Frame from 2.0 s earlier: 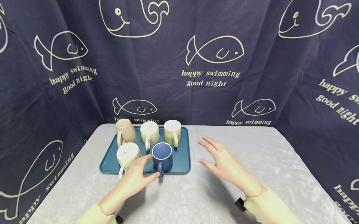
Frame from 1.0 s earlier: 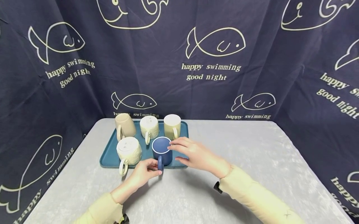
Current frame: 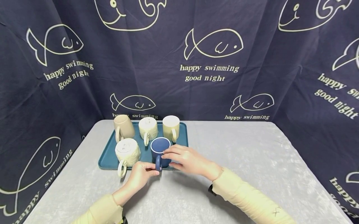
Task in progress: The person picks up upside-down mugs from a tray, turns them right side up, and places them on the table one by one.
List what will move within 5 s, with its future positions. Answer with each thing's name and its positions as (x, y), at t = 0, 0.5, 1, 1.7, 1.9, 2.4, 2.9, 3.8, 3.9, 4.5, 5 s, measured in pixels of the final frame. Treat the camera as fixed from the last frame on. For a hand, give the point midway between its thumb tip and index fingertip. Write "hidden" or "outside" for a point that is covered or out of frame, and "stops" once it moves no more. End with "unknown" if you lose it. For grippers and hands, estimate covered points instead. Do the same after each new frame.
dark blue mug: (161, 152) (162, 151) (163, 151) (164, 152) (165, 154) (170, 161) (173, 166) (183, 163) (184, 162) (188, 159) (188, 159)
left hand: (162, 172) (161, 167) (161, 164) (161, 160) (162, 159) (167, 161) (171, 164) (179, 156) (179, 155) (183, 151) (186, 150)
right hand: (169, 162) (170, 159) (170, 154) (169, 150) (169, 150) (171, 152) (177, 155) (189, 154) (190, 154) (199, 151) (200, 152)

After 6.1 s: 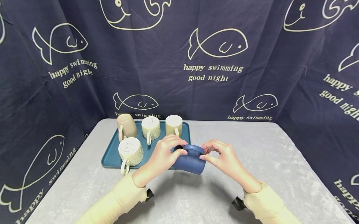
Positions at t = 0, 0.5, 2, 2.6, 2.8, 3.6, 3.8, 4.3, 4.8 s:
dark blue mug: (190, 161) (189, 158) (189, 160) (191, 158) (192, 157) (198, 139) (200, 133) (205, 125) (207, 121)
left hand: (191, 149) (193, 147) (198, 150) (201, 149) (201, 146) (189, 138) (183, 138) (169, 144) (150, 150)
right hand: (205, 155) (206, 153) (200, 155) (202, 154) (203, 153) (210, 140) (213, 135) (216, 128) (216, 125)

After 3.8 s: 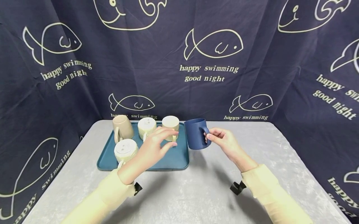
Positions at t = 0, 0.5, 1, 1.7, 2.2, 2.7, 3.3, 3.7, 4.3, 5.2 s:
dark blue mug: (197, 134) (203, 126) (205, 121) (206, 119) (206, 120) (205, 122) stops
left hand: (180, 139) (166, 145) (146, 151) (121, 158) (124, 171) (126, 178) (125, 180) (125, 180) (125, 179) (124, 175)
right hand: (210, 136) (212, 129) (213, 125) (212, 124) (210, 124) (210, 127) (211, 132) (212, 134) (214, 135) (213, 132)

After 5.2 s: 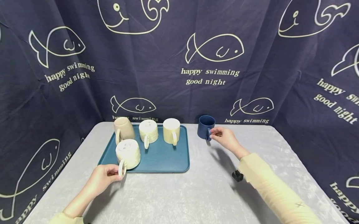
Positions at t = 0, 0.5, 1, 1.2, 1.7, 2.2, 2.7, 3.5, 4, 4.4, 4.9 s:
wide cream textured mug: (128, 154) (129, 153) (131, 151) (132, 151) (135, 151) (138, 146) (145, 142) (160, 143) (172, 149) (178, 156) (183, 162)
left hand: (125, 176) (126, 171) (128, 167) (128, 165) (130, 161) (134, 155) (139, 148) (154, 144) (166, 149) (174, 152) (179, 155)
right hand: (214, 134) (211, 132) (207, 131) (206, 131) (202, 129) (197, 127) (192, 126) (183, 131) (180, 137) (180, 142) (183, 149)

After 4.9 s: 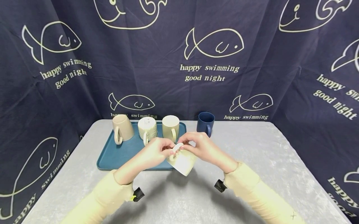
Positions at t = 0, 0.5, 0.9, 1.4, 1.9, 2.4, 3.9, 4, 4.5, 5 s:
wide cream textured mug: (182, 159) (185, 159) (188, 158) (190, 157) (191, 158) (189, 158) (181, 157) stops
left hand: (178, 153) (183, 151) (183, 145) (184, 146) (185, 148) (185, 148) (187, 145) (188, 145) (188, 146) (191, 146)
right hand: (182, 147) (186, 146) (190, 144) (195, 144) (197, 144) (198, 147) (197, 152) (196, 151) (192, 153) (196, 155)

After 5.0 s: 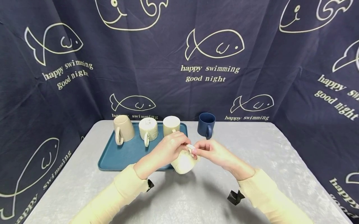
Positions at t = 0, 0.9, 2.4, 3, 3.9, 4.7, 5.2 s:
wide cream textured mug: (183, 159) (191, 149) (219, 119) (228, 116) (229, 120) (229, 123) (230, 125)
left hand: (192, 147) (188, 134) (176, 135) (177, 137) (179, 141) stops
right hand: (196, 156) (207, 150) (237, 124) (242, 121) (238, 124) (237, 131) (236, 137)

